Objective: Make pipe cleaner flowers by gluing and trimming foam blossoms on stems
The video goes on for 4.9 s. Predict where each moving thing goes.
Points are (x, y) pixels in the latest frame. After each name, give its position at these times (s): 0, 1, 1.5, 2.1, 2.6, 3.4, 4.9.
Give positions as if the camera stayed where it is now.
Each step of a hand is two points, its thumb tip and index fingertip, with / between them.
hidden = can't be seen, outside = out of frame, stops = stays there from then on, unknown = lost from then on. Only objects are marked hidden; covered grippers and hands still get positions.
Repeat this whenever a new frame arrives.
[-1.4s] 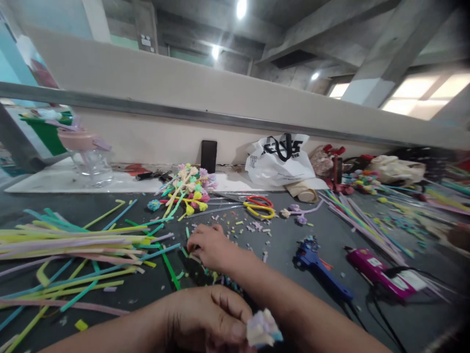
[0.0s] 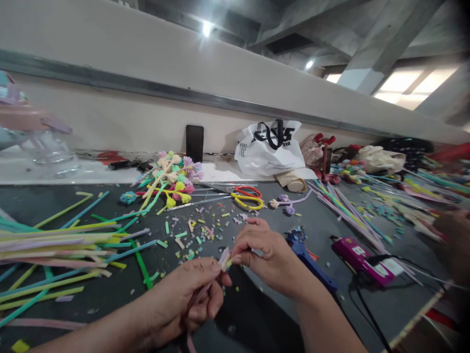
pastel pipe cleaner flower with pink stem: (224, 260) (222, 261) (226, 263) (225, 267) (227, 269) (226, 276) (224, 257)
left hand: (220, 264)/(228, 284) (221, 263)/(225, 289) (221, 267)/(226, 295) (222, 272)/(225, 297) (221, 271)/(224, 300) (222, 275)/(222, 302) (219, 271)/(223, 285)
right hand: (231, 255)/(237, 262) (225, 260)/(233, 265) (235, 260)/(237, 256) (232, 263)/(236, 267) (234, 269)/(224, 256) (228, 278)/(227, 272) (252, 228)/(230, 239)

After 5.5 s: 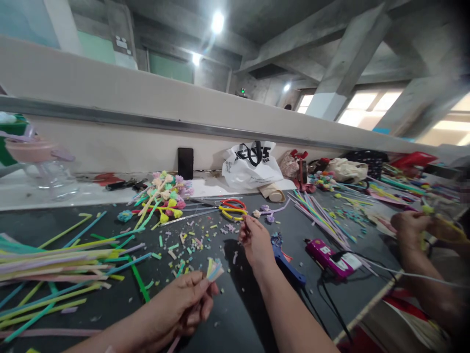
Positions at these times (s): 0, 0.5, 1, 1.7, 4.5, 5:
pastel pipe cleaner flower with pink stem: (214, 270) (216, 278) (218, 284) (211, 270) stops
left hand: (211, 278)/(214, 294) (214, 286)/(216, 303) (214, 291)/(216, 310) (209, 282)/(212, 294) (207, 277)/(201, 294) (207, 278)/(202, 293)
right hand: (246, 217)/(244, 220) (261, 216)/(257, 223) (241, 218)/(238, 220) (241, 217)/(235, 221) unknown

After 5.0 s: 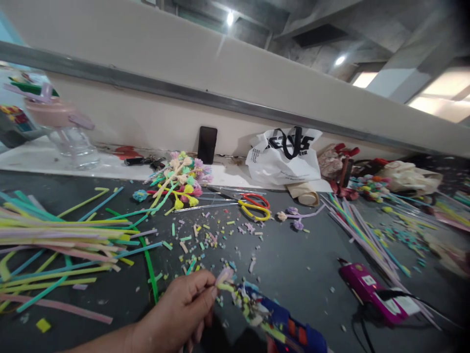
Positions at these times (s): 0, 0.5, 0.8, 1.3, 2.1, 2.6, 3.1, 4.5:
pastel pipe cleaner flower with pink stem: (224, 278) (226, 280) (227, 283) (234, 300) (230, 307) (233, 311) (232, 303) (232, 310)
blue hot glue gun: hidden (303, 298) (292, 276) (294, 290) stops
left hand: (220, 290)/(213, 307) (223, 291)/(220, 303) (224, 294)/(221, 306) (225, 309)/(221, 322) (228, 318)/(220, 333) (227, 316)/(218, 333) (224, 307)/(216, 325) (229, 314)/(222, 330)

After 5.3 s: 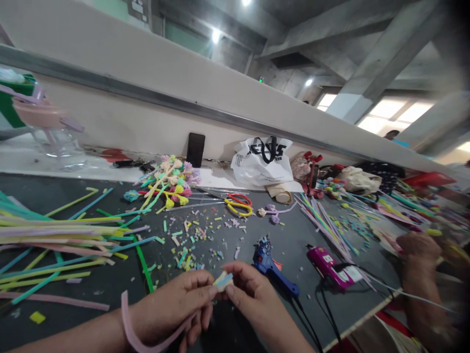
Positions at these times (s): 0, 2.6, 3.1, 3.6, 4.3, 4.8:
pastel pipe cleaner flower with pink stem: (222, 281) (213, 258) (213, 259) (219, 262) (253, 258) (248, 263)
blue hot glue gun: (271, 268) hidden hidden hidden (280, 251) (285, 254)
left hand: (222, 282)/(217, 301) (210, 268)/(207, 282) (212, 265)/(208, 280) (215, 269)/(213, 281) (252, 265)/(242, 267) (241, 268)/(239, 270)

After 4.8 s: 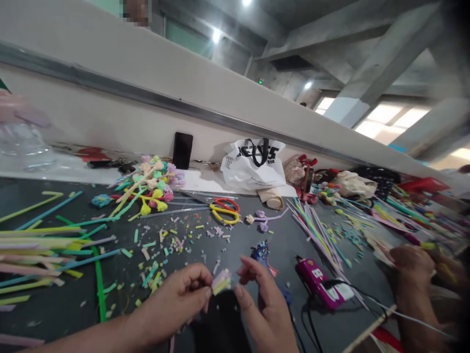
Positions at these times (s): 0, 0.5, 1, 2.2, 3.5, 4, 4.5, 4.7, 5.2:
pastel pipe cleaner flower with pink stem: (221, 282) (221, 273) (222, 282) (220, 288) (217, 296) (219, 298) (215, 303) (216, 304) (217, 300)
left hand: (212, 289)/(210, 291) (214, 286)/(214, 286) (217, 285)/(213, 295) (214, 294)/(211, 300) (212, 305)/(206, 313) (216, 297)/(203, 317) (214, 300)/(205, 316) (210, 310)/(205, 316) (208, 311)/(206, 316)
right hand: (245, 288)/(245, 264) (244, 276)/(240, 290) (240, 288)/(236, 286) (233, 296)/(230, 301) (226, 303)/(222, 299) (227, 305)/(221, 291) (226, 304)/(220, 303) (227, 302)/(220, 302) (226, 297)/(220, 298)

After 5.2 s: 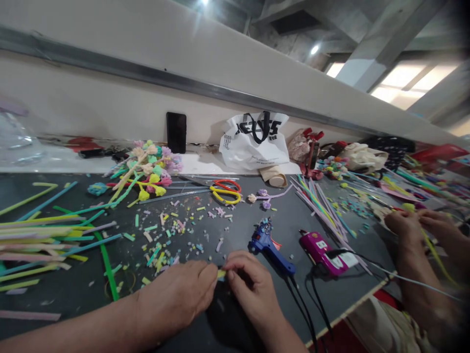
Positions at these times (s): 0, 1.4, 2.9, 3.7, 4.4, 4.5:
left hand: (212, 285)/(211, 289) (218, 277)/(211, 297) (214, 282)/(203, 292) (218, 275)/(210, 295) (221, 263)/(217, 286) (221, 265)/(212, 288)
right hand: (230, 272)/(223, 273) (228, 274)/(223, 279) (227, 273)/(220, 275) (227, 271)/(221, 273) (233, 281)/(226, 258) (231, 280)/(225, 258)

